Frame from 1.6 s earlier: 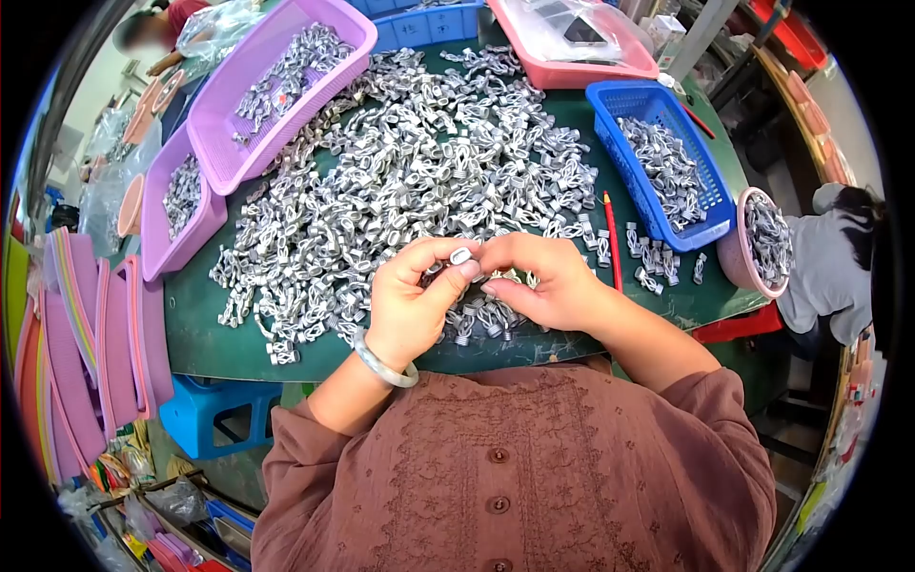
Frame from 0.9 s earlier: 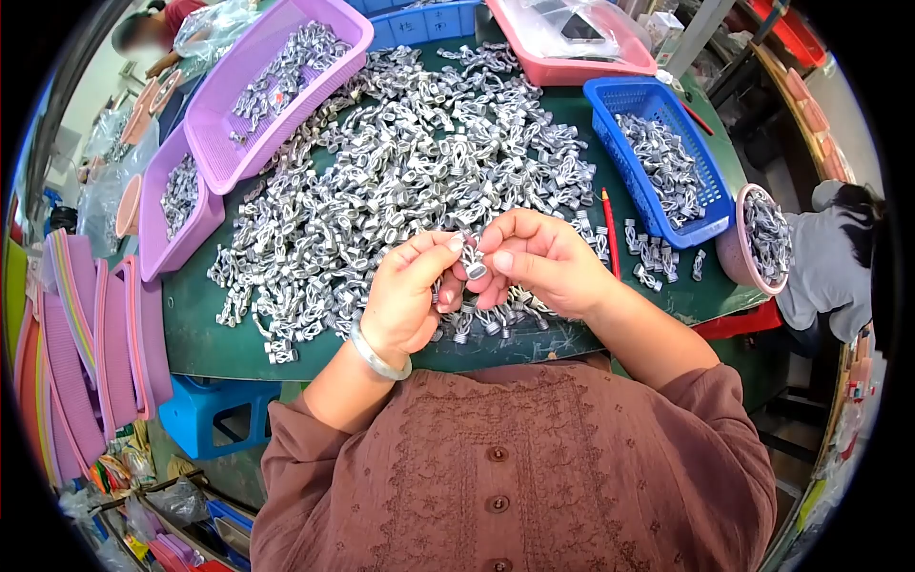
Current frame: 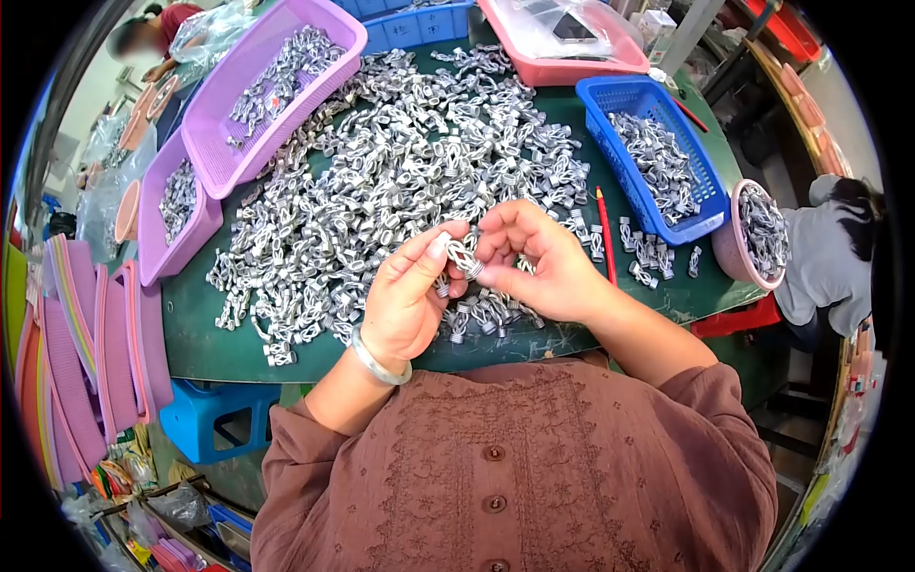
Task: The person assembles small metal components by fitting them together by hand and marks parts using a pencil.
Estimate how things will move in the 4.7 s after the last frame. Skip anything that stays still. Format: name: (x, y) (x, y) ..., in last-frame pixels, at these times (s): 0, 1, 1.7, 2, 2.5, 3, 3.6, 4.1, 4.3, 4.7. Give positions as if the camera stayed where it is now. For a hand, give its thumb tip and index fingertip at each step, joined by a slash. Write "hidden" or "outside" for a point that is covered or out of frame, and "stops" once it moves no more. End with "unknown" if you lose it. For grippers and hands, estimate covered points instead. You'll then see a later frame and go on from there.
small silver metal clip: hidden (481, 259) (457, 255) hidden hidden hidden hidden hidden hidden hidden
left hand: (435, 243)/(459, 229) (489, 284)/(480, 241) (446, 249)/(470, 238) (453, 258)/(476, 248) (466, 257)/(475, 225) (446, 260)/(449, 232) (426, 247)/(436, 238) (468, 269)/(474, 247) (472, 273)/(476, 250) (446, 241)/(457, 261)
right hand: (486, 271)/(487, 230) (495, 255)/(497, 244) (515, 263)/(484, 242) (514, 266)/(485, 246) (490, 266)/(481, 242) (490, 263)/(488, 230) (492, 239)/(490, 233) (488, 272)/(487, 262) (489, 269)/(489, 255) (494, 260)/(472, 255)

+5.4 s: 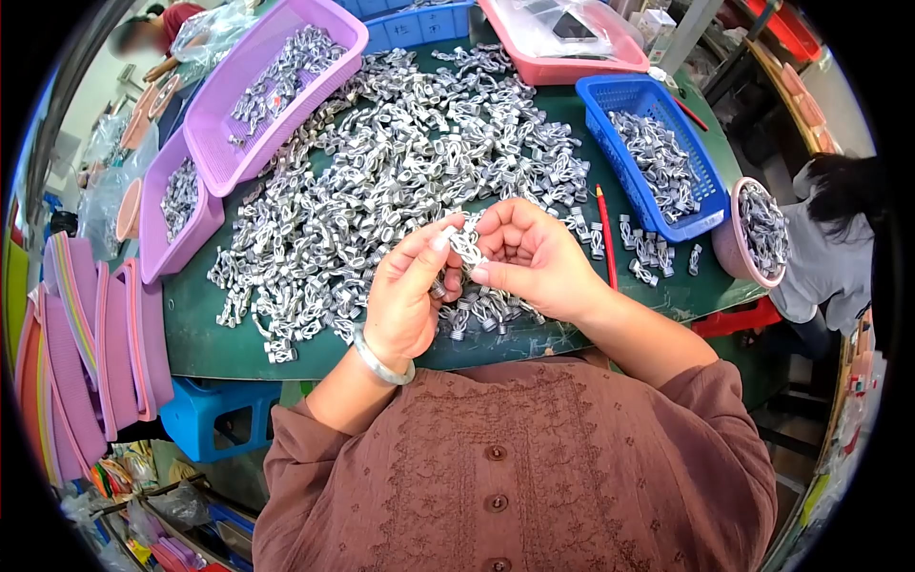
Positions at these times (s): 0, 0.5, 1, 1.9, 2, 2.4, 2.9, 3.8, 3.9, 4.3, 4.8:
small silver metal clip: (465, 249) (427, 265) hidden hidden hidden hidden hidden hidden hidden hidden hidden
small silver metal clip: hidden hidden hidden (468, 254) (470, 268) (446, 263) (459, 249) hidden hidden hidden hidden
left hand: (439, 234)/(457, 224) (399, 236)/(424, 224) (445, 256)/(444, 235) (473, 262)/(466, 237) (459, 248)/(459, 239) (438, 235)/(450, 239) (429, 237)/(460, 229) (392, 241)/(413, 233) (403, 247)/(418, 239) (473, 286)/(466, 256) (445, 247)/(457, 253)
right hand: (478, 270)/(482, 237) (510, 219)/(504, 206) (488, 221)/(486, 215) (477, 254)/(484, 246) (480, 255)/(479, 246) (489, 243)/(477, 246) (468, 272)/(480, 246) (471, 270)/(477, 255) (473, 268)/(479, 256) (477, 268)/(478, 259) (487, 251)/(478, 253)

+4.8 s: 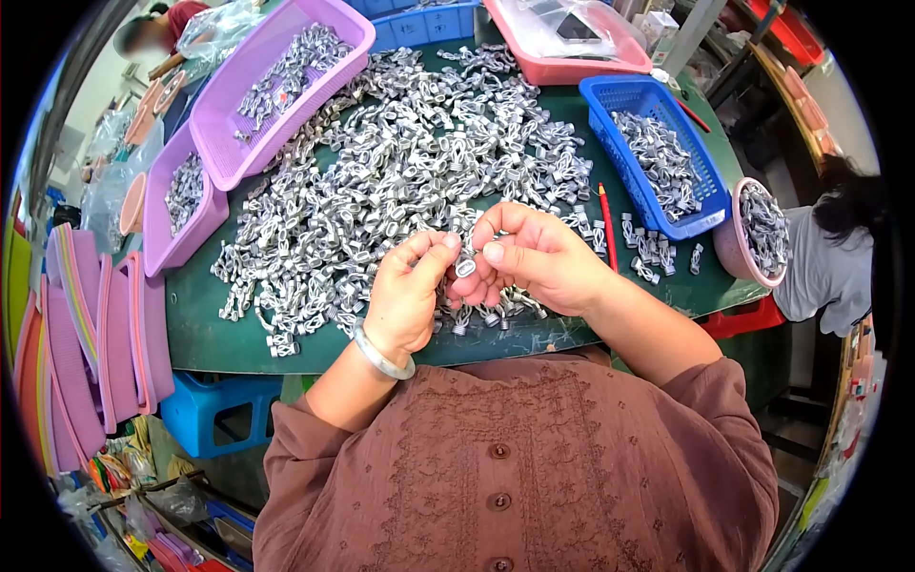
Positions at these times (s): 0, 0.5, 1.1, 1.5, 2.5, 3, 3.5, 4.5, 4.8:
small silver metal clip: (465, 260) (462, 249) (403, 261) hidden hidden hidden hidden hidden hidden
handful of silver metal clips: (413, 276) (405, 266) (388, 275) (391, 271) (413, 280) hidden hidden (253, 401) (282, 414)
left hand: (450, 241)/(461, 247) (440, 238)/(452, 225) (361, 239)/(380, 217) (426, 264)/(419, 246) (457, 256)/(450, 249) (440, 237)/(455, 247) (433, 234)/(450, 235) (241, 375)/(246, 370) (291, 408)/(289, 411)
right hand: (492, 244)/(482, 246) (475, 275)/(479, 236) (474, 239)/(458, 221) (458, 246)/(451, 231) (466, 275)/(476, 260) (482, 248)/(470, 251) (478, 258)/(475, 248) (454, 270)/(462, 254) (454, 265)/(457, 255)

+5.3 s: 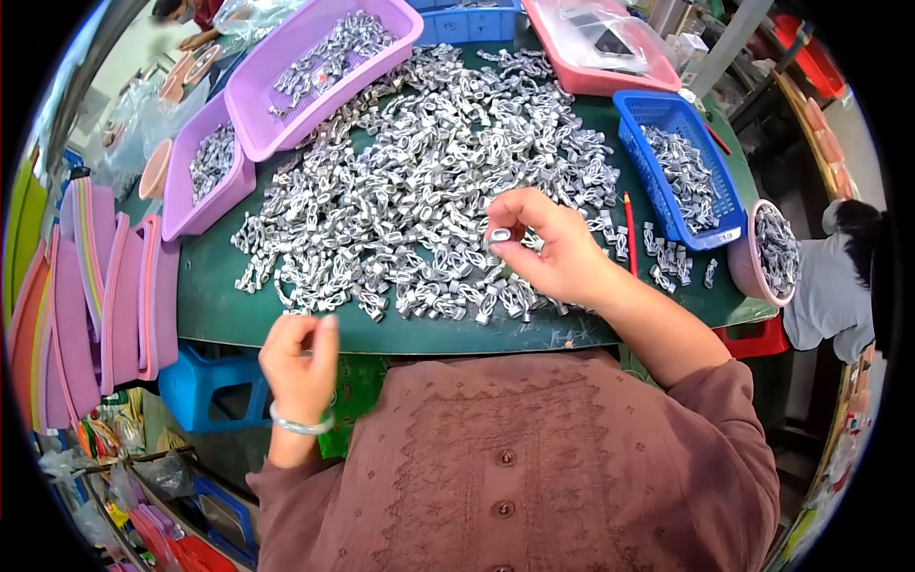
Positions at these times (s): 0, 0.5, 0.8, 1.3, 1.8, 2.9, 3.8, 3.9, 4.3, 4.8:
small silver metal clip: (500, 235) (504, 239) (491, 238) (495, 233) (478, 234) (470, 278) hidden hidden hidden hidden
small silver metal clip: hidden hidden hidden hidden hidden (503, 264) (494, 257) (494, 255) (499, 249) (468, 252)
left hand: (330, 321)/(321, 332) (506, 240)/(493, 238) (475, 210)/(473, 225) (468, 217)/(474, 217) (448, 216)/(465, 204) (506, 280)/(510, 245) (485, 253)/(497, 236) (484, 253)/(494, 232) (483, 251)/(488, 219) (442, 231)/(453, 207)
right hand: (501, 246)/(495, 213) (517, 255)/(509, 203) (525, 226)/(507, 213) (518, 240)/(510, 221) (524, 244)/(520, 221) (513, 266)/(513, 246) (520, 279)/(507, 243) (521, 280)/(510, 246) (516, 272)/(511, 240) (525, 255)/(522, 238)

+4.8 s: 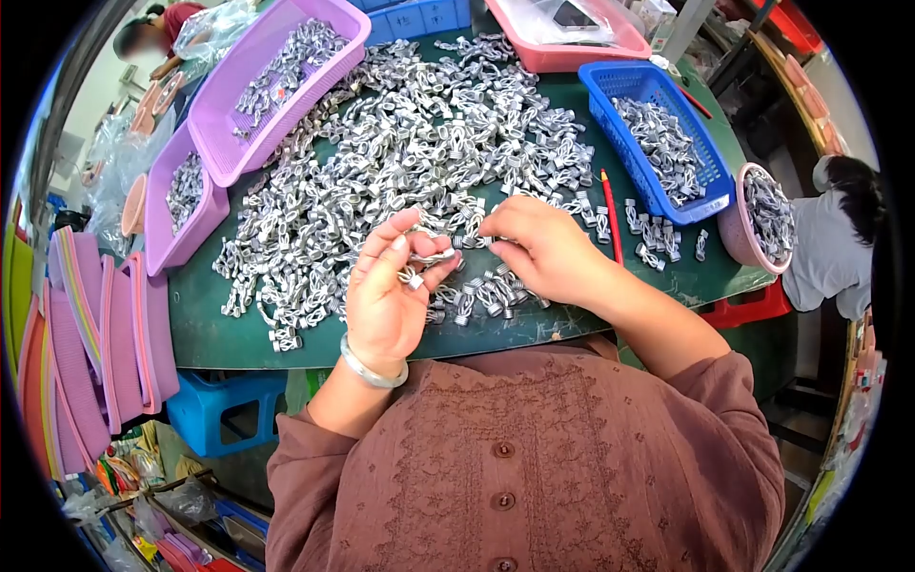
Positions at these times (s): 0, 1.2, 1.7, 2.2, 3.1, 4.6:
left hand: (403, 238)/(412, 211) (466, 273)/(460, 248) (444, 253)/(438, 237) (443, 252)/(454, 243) (439, 252)/(440, 223) (466, 263)/(460, 232)
right hand: (496, 250)/(490, 234) (473, 259)/(470, 243) (486, 266)/(476, 233) (484, 284)/(464, 245) (475, 276)/(469, 237) (485, 234)/(468, 233)

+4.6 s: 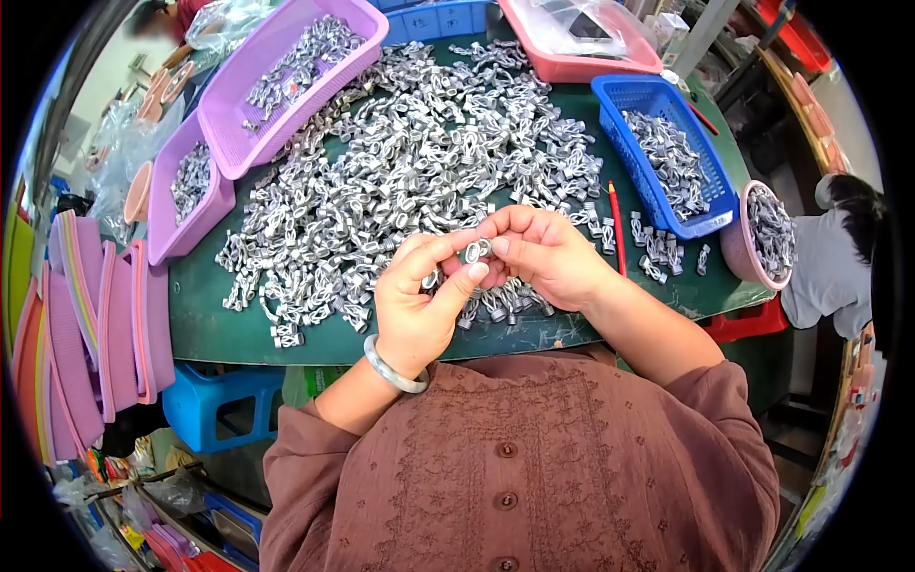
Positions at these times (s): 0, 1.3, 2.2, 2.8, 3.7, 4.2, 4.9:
small silver metal clip: hidden hidden hidden hidden (479, 265) (467, 255) (470, 245)
handful of silver metal clips: (430, 280) (417, 266) (421, 269) (423, 287) (434, 290) (428, 283) (420, 273)
left hand: (477, 268)/(473, 237) (448, 246)/(455, 231) (449, 246)/(457, 222) (408, 244)/(420, 231) (482, 284)/(479, 250) (452, 249)/(470, 250) (453, 251)/(460, 230)
right hand: (496, 240)/(479, 238) (508, 253)/(484, 232) (485, 273)/(479, 227) (486, 307)/(473, 291) (485, 266)/(481, 252) (495, 288)/(478, 240) (494, 259)/(476, 227)

